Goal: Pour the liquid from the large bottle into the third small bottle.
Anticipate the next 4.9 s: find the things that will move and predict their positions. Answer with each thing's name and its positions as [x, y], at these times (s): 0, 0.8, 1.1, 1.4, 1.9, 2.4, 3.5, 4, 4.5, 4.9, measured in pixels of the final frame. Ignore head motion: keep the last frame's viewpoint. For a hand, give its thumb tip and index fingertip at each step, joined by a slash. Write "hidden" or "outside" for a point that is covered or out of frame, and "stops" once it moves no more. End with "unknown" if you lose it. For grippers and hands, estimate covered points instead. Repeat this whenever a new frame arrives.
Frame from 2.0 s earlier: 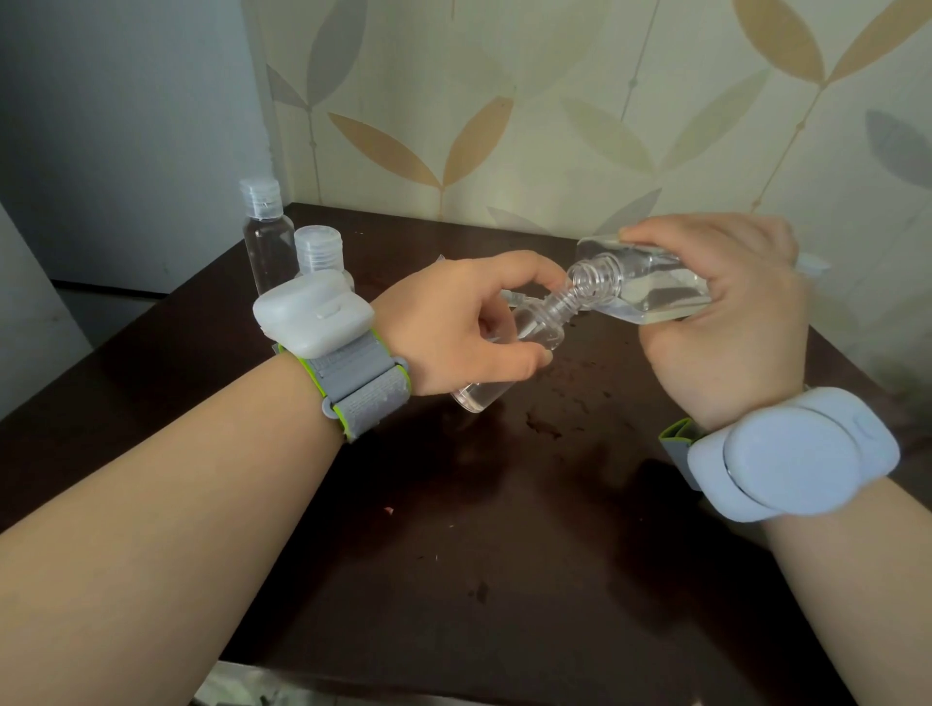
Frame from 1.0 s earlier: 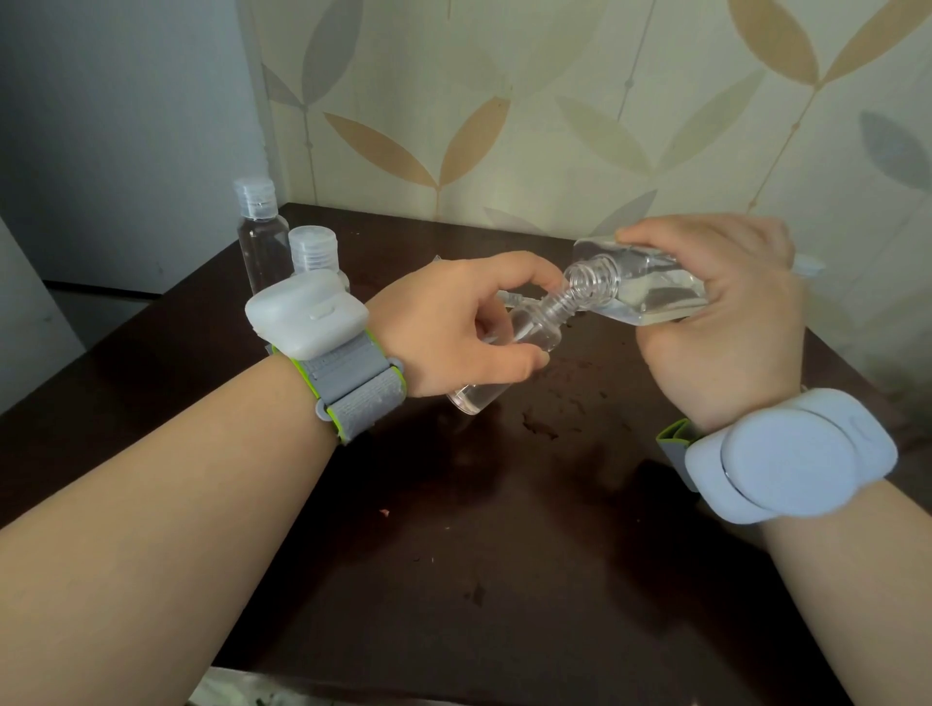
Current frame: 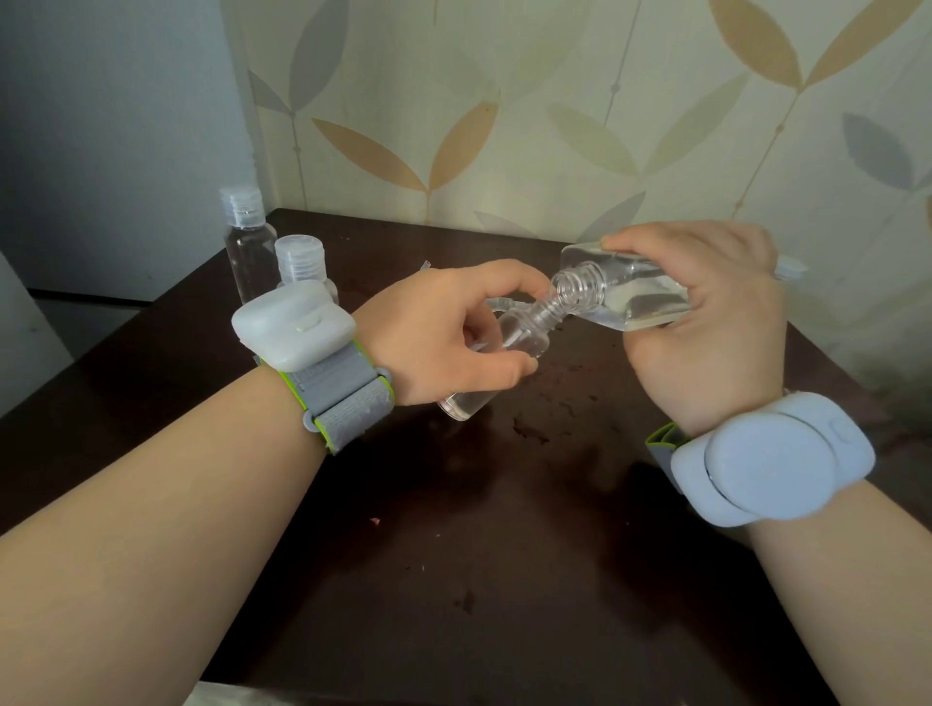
left hand: [543, 362]/[564, 302] [543, 362]/[563, 305] [547, 362]/[556, 296] [532, 355]/[552, 295] [528, 349]/[540, 288] [534, 353]/[549, 291] stops
right hand: [639, 309]/[596, 251] [635, 312]/[596, 250] [629, 311]/[593, 249] [621, 301]/[587, 246] [626, 308]/[580, 236] [629, 312]/[588, 245] [632, 308]/[596, 241] stops

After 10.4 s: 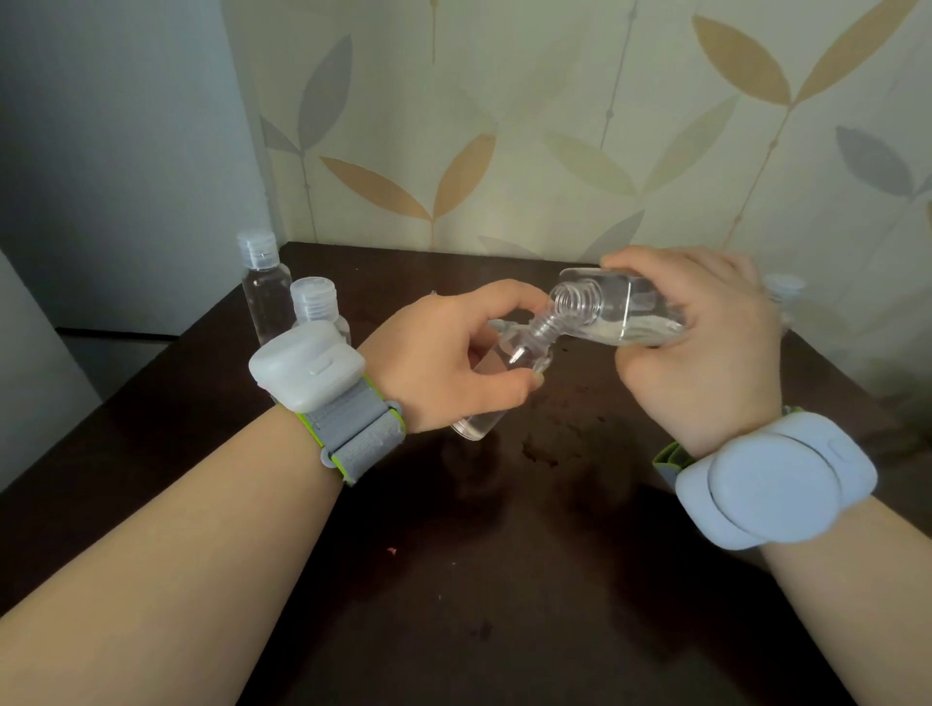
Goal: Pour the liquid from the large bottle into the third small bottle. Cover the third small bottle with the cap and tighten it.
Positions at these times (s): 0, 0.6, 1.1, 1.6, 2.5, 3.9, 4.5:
large clear rectangular bottle: [629, 307] [642, 289] [608, 318] [595, 334] [590, 338] [586, 324] [586, 324]
small clear bottle: [504, 377] [522, 347] [506, 370] [508, 373] [514, 363] [539, 419] [520, 476]
small translucent white cap: hidden hidden hidden hidden hidden [244, 465] [272, 461]
left hand: [540, 378]/[560, 316] [562, 344]/[533, 299] [532, 363]/[510, 320] [550, 370]/[512, 320] [561, 357]/[511, 313] [572, 393]/[539, 336] [259, 425]/[258, 361]
right hand: [640, 339]/[601, 265] [621, 309]/[656, 234] [588, 316]/[632, 255] [575, 338]/[619, 261] [575, 344]/[636, 255] [512, 419]/[536, 342] [482, 484]/[527, 401]

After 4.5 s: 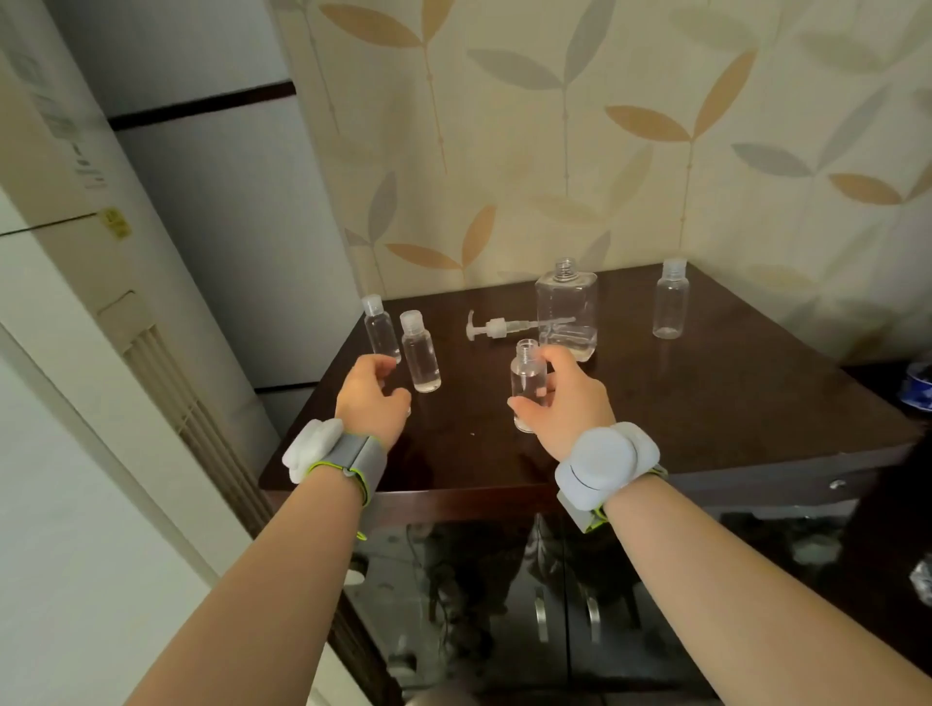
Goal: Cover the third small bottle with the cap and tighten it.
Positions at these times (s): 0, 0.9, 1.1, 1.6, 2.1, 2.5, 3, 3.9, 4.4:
small translucent white cap: [410, 394] [433, 381] [464, 358] [496, 335] [520, 338] [522, 343] [524, 350] [527, 349] hidden
left hand: [396, 388]/[388, 358] [443, 384]/[438, 365] [487, 362]/[482, 337] [521, 349]/[503, 319] [549, 329]/[519, 323] [547, 332]/[526, 327] [556, 341]/[554, 328] [534, 342]/[538, 323] [557, 338]/[540, 352]
right hand: [509, 389]/[526, 348] [507, 397]/[528, 369] [508, 397]/[528, 370] [507, 396]/[527, 372] [506, 399]/[524, 378] [507, 400]/[531, 386] [511, 400]/[533, 388] [507, 399]/[530, 386] [519, 403]/[540, 392]

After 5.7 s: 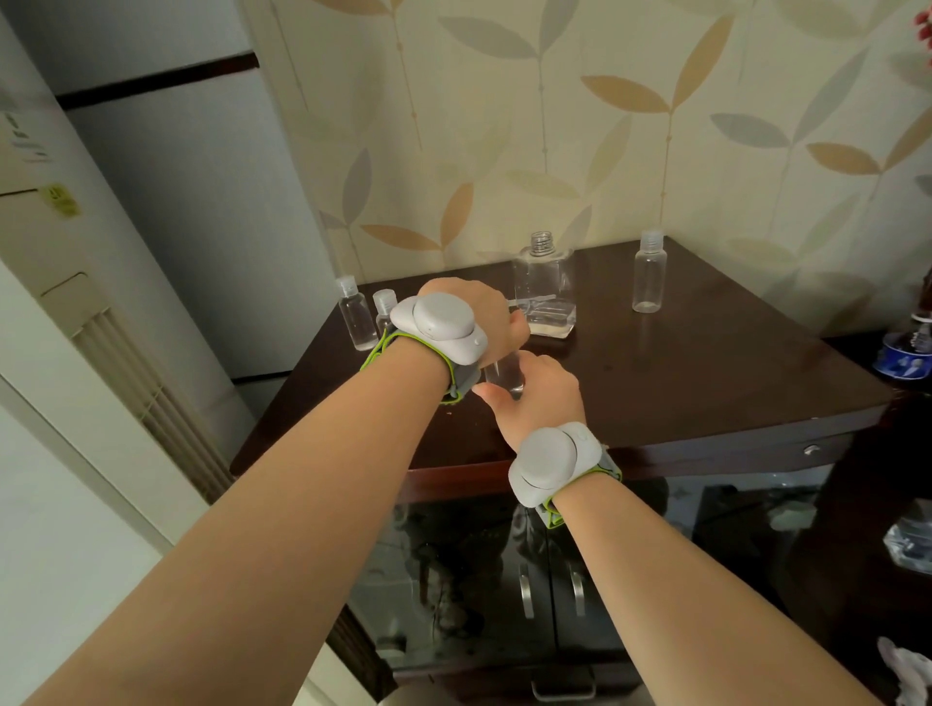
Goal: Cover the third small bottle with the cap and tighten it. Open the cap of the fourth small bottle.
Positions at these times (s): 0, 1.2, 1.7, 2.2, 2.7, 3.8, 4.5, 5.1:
small clear bottle: [507, 368] [506, 357] [444, 342] [343, 355] stops
small translucent white cap: hidden [500, 322] [420, 299] [324, 319] stops
left hand: [513, 305]/[475, 336] [527, 343]/[485, 318] [453, 331]/[432, 325] [355, 340]/[318, 346] [356, 341]/[320, 347] [483, 341]/[486, 334] [507, 390]/[495, 364] [506, 386]/[495, 362]
right hand: [473, 375]/[502, 362] [481, 379]/[492, 362] [462, 380]/[498, 332] [485, 377]/[491, 376] [484, 378]/[490, 377] [506, 368]/[509, 371] [613, 284]/[633, 275] [611, 274]/[653, 271]

